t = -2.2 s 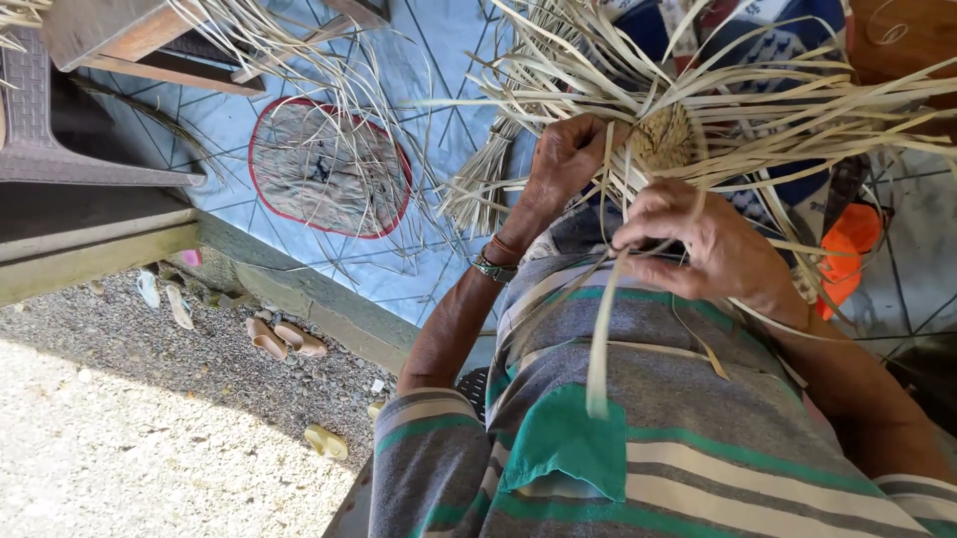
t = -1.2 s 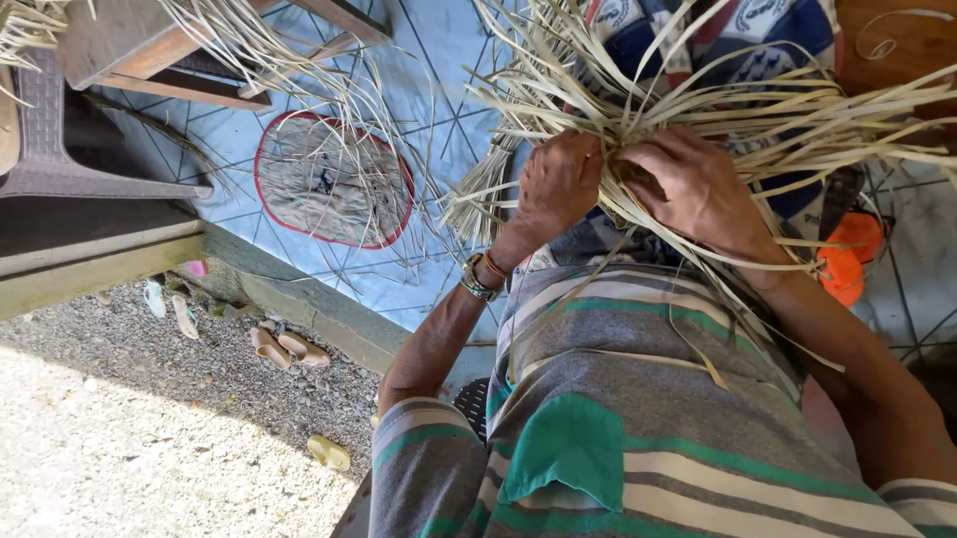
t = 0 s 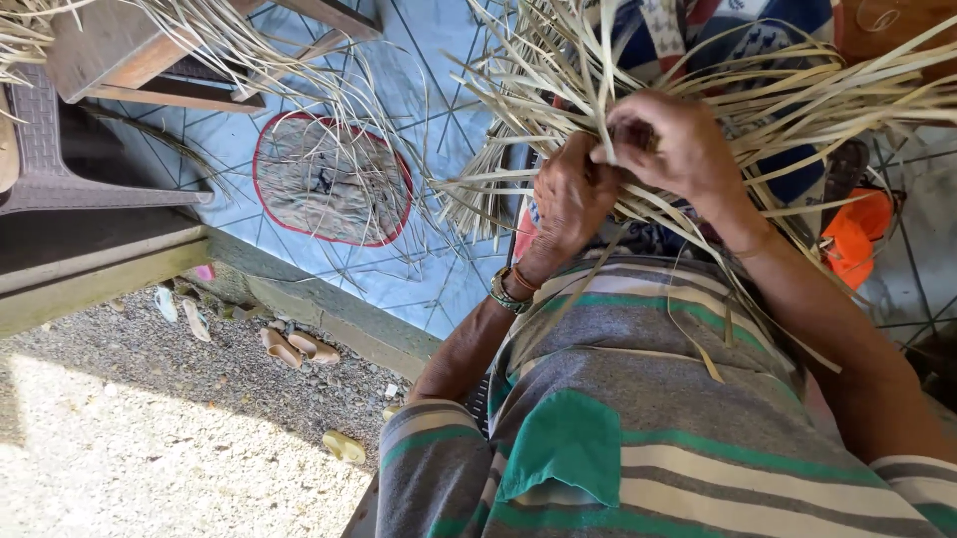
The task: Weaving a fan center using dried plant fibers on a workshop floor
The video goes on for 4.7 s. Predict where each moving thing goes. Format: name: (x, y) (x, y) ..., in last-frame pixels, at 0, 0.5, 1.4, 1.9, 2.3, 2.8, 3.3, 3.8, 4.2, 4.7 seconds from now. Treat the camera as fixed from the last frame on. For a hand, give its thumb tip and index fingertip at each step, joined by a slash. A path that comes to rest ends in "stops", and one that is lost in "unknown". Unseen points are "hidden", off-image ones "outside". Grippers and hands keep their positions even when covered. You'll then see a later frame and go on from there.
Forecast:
woven fan center with loose fiber strands: (631, 155) (639, 155) (637, 157) (648, 157) (639, 158) (664, 145) (657, 156) (659, 161) stops
left hand: (600, 163)/(596, 162) (599, 164)/(606, 151) (615, 157)/(610, 162) (610, 162)/(620, 164) (611, 156)/(620, 158) (617, 152)/(617, 169) (618, 154)/(606, 181) (622, 164)/(605, 191) (618, 161)/(601, 188) (615, 160)/(601, 186)
right hand: (616, 139)/(621, 132) (616, 137)/(623, 125) (628, 141)/(629, 126) (616, 114)/(628, 118) (627, 141)/(623, 137) (790, 247)/(771, 262) outside outside (952, 105)/outside (832, 63)/(843, 59)

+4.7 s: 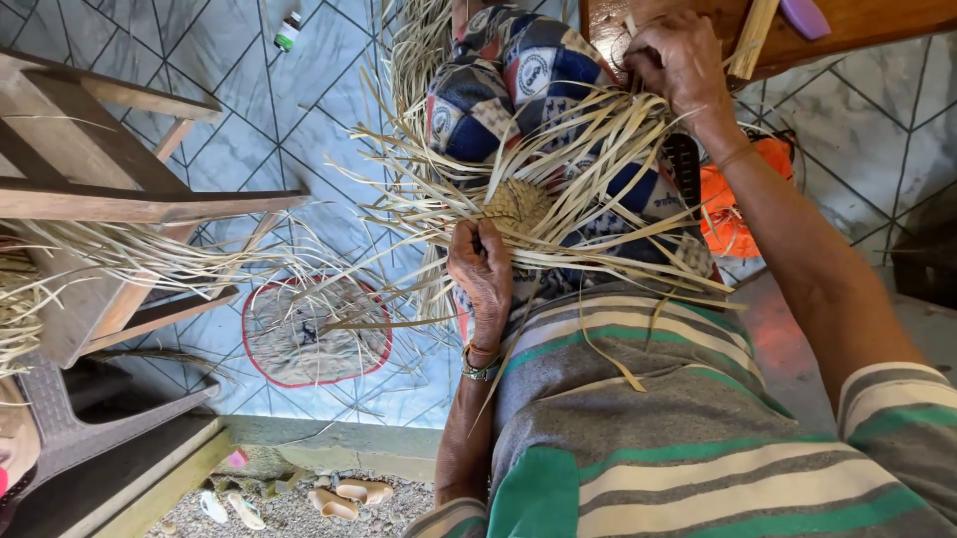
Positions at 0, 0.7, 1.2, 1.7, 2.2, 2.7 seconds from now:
woven fan center with loose fiber strands: (516, 209) (520, 206) (519, 198) (519, 191) (530, 189) (535, 193)
left hand: (484, 221)/(485, 246) (479, 218)/(487, 243) (476, 214)/(479, 238) (475, 208)/(478, 235) (482, 201)/(486, 225) (489, 207)/(493, 231)
right hand: (628, 56)/(633, 51) (761, 49)/(789, 11) (835, 181)/(827, 183) (797, 224)/(790, 222) (770, 236)/(780, 231) (758, 210)/(781, 212)

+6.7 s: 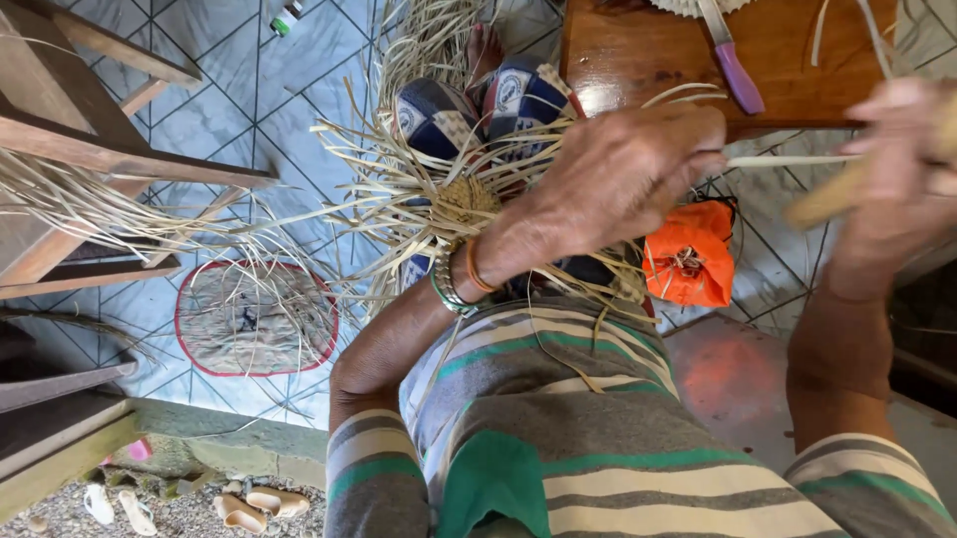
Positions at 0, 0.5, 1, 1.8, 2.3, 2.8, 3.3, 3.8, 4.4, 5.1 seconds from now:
flat bamboo stick: (882, 167) (872, 181) (863, 195) (676, 81) (725, 107) (787, 168) (852, 226) (640, 211) (732, 116) (829, 216)
single long dried fiber strip: (785, 160) (710, 157) (707, 85) (639, 174) (633, 222) (534, 273) (673, 92) (714, 148) (632, 191) (540, 204)
left hand: (707, 156)/(691, 165) (520, 121)/(504, 139) (528, 149)/(544, 142) (618, 197)/(612, 222) (580, 284)/(561, 299) (326, 360)/(312, 350) (533, 200)/(533, 209) (600, 200)/(593, 215) (581, 230)/(560, 251) (142, 205)/(133, 242)

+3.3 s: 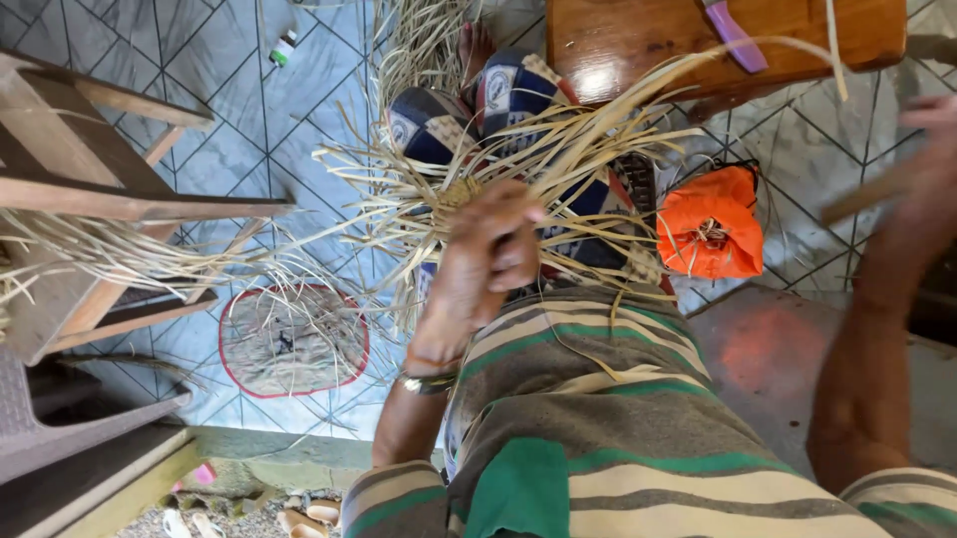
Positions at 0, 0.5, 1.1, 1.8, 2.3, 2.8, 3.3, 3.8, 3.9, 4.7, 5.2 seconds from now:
flat bamboo stick: (890, 182) (663, 188) (749, 77) (864, 171) (856, 182) (654, 120) (672, 79) (737, 97) (758, 108) (686, 89) (672, 69)
single long dried fiber strip: (658, 82) (714, 129) (635, 181) (544, 204) (606, 105) (615, 196) (621, 215) (486, 248) (436, 269) (533, 65) (553, 101)
left hand: (529, 207)/(530, 216) (602, 195)/(596, 211) (583, 230)/(565, 253) (160, 261)/(158, 295) (450, 210)/(490, 203) (606, 191)/(599, 218) (593, 283)/(586, 289) (204, 404)/(228, 397) (168, 429)/(117, 412) (635, 157)/(616, 188) (624, 177)/(627, 215)
right hand: (911, 155)/(913, 174) (592, 159)/(613, 182) (704, 70)/(721, 96) (887, 115)/(868, 141) (919, 149)/(847, 152) (596, 162)/(603, 175) (640, 56)/(641, 90) (713, 100)/(728, 132) (734, 110)/(753, 137) (627, 122)/(640, 159) (635, 84)/(634, 132)

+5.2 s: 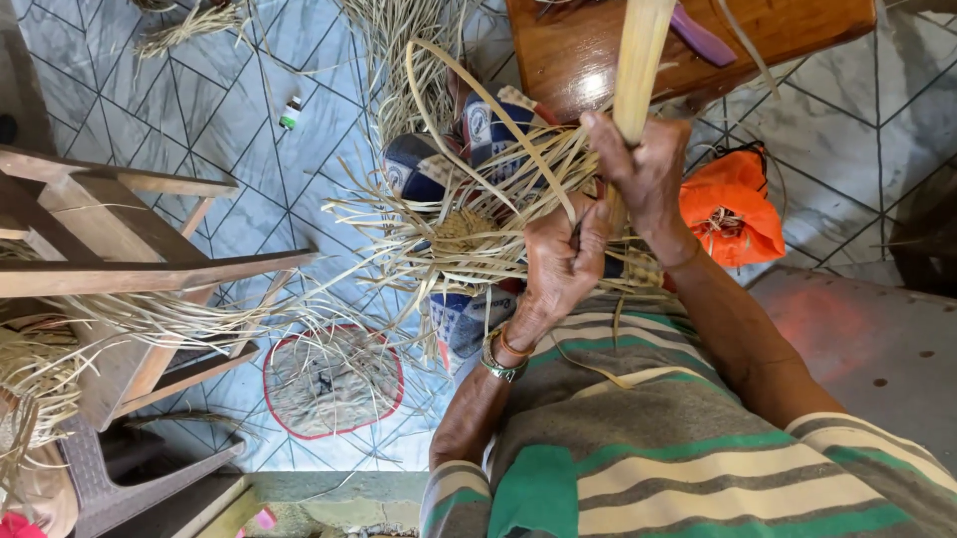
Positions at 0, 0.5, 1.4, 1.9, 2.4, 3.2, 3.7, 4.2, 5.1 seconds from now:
flat bamboo stick: (631, 97) (674, 80) (912, 98) (671, 195) (672, 86) (757, 92) (711, 88) (670, 109) (695, 59)
single long dried fiber strip: (523, 142) (606, 211) (485, 159) (503, 150) (498, 167) (289, 167) (550, 93) (577, 129) (502, 152)
left hand: (593, 205)/(602, 238) (568, 280)/(568, 302) (309, 272)/(309, 299) (553, 181)/(566, 213) (548, 202)/(553, 226) (141, 304)/(145, 346) (469, 191)/(457, 167) (601, 168)/(604, 176) (551, 198)/(559, 226)
right hand: (599, 115)/(607, 157) (643, 66)/(642, 92) (878, 108)/(885, 137) (564, 182)/(552, 171) (614, 79)/(614, 86) (736, 76)/(737, 109) (673, 78)/(676, 108) (609, 128)/(603, 137) (674, 25)/(683, 70)

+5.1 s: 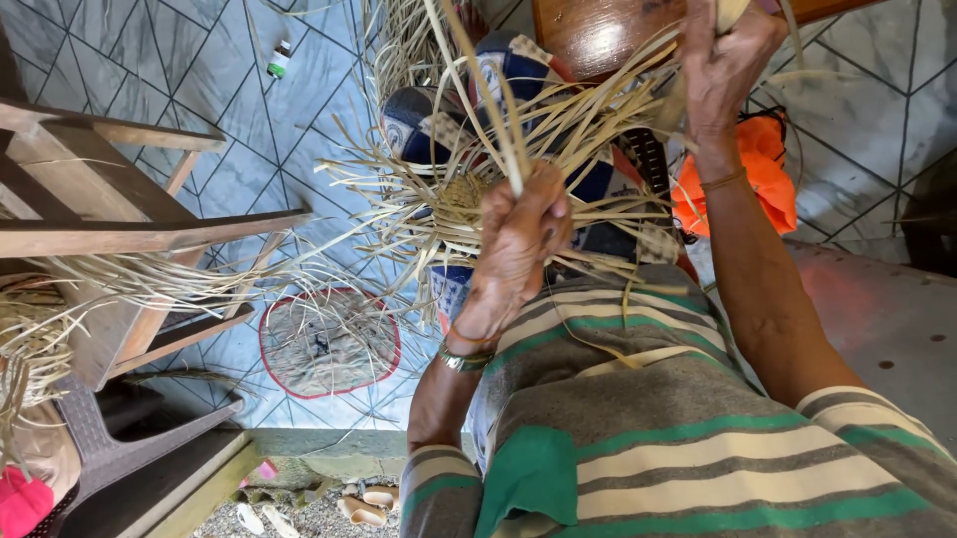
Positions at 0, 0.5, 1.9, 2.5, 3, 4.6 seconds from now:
flat bamboo stick: (715, 30) (865, 56) (632, 90) (755, 64) (820, 92) hidden
single long dried fiber strip: (501, 127) (412, 113) (580, 175) (574, 159) (504, 187) (592, 144)
left hand: (552, 180)/(558, 211) (387, 266)/(386, 289) (591, 173)/(578, 198) (445, 238)/(449, 227) (217, 247)/(224, 278) (455, 220)/(469, 222)
right hand: outside/(700, 42) (853, 22)/(853, 68) (580, 110)/(609, 148) (741, 18)/(751, 59) (811, 59)/(825, 93) unknown

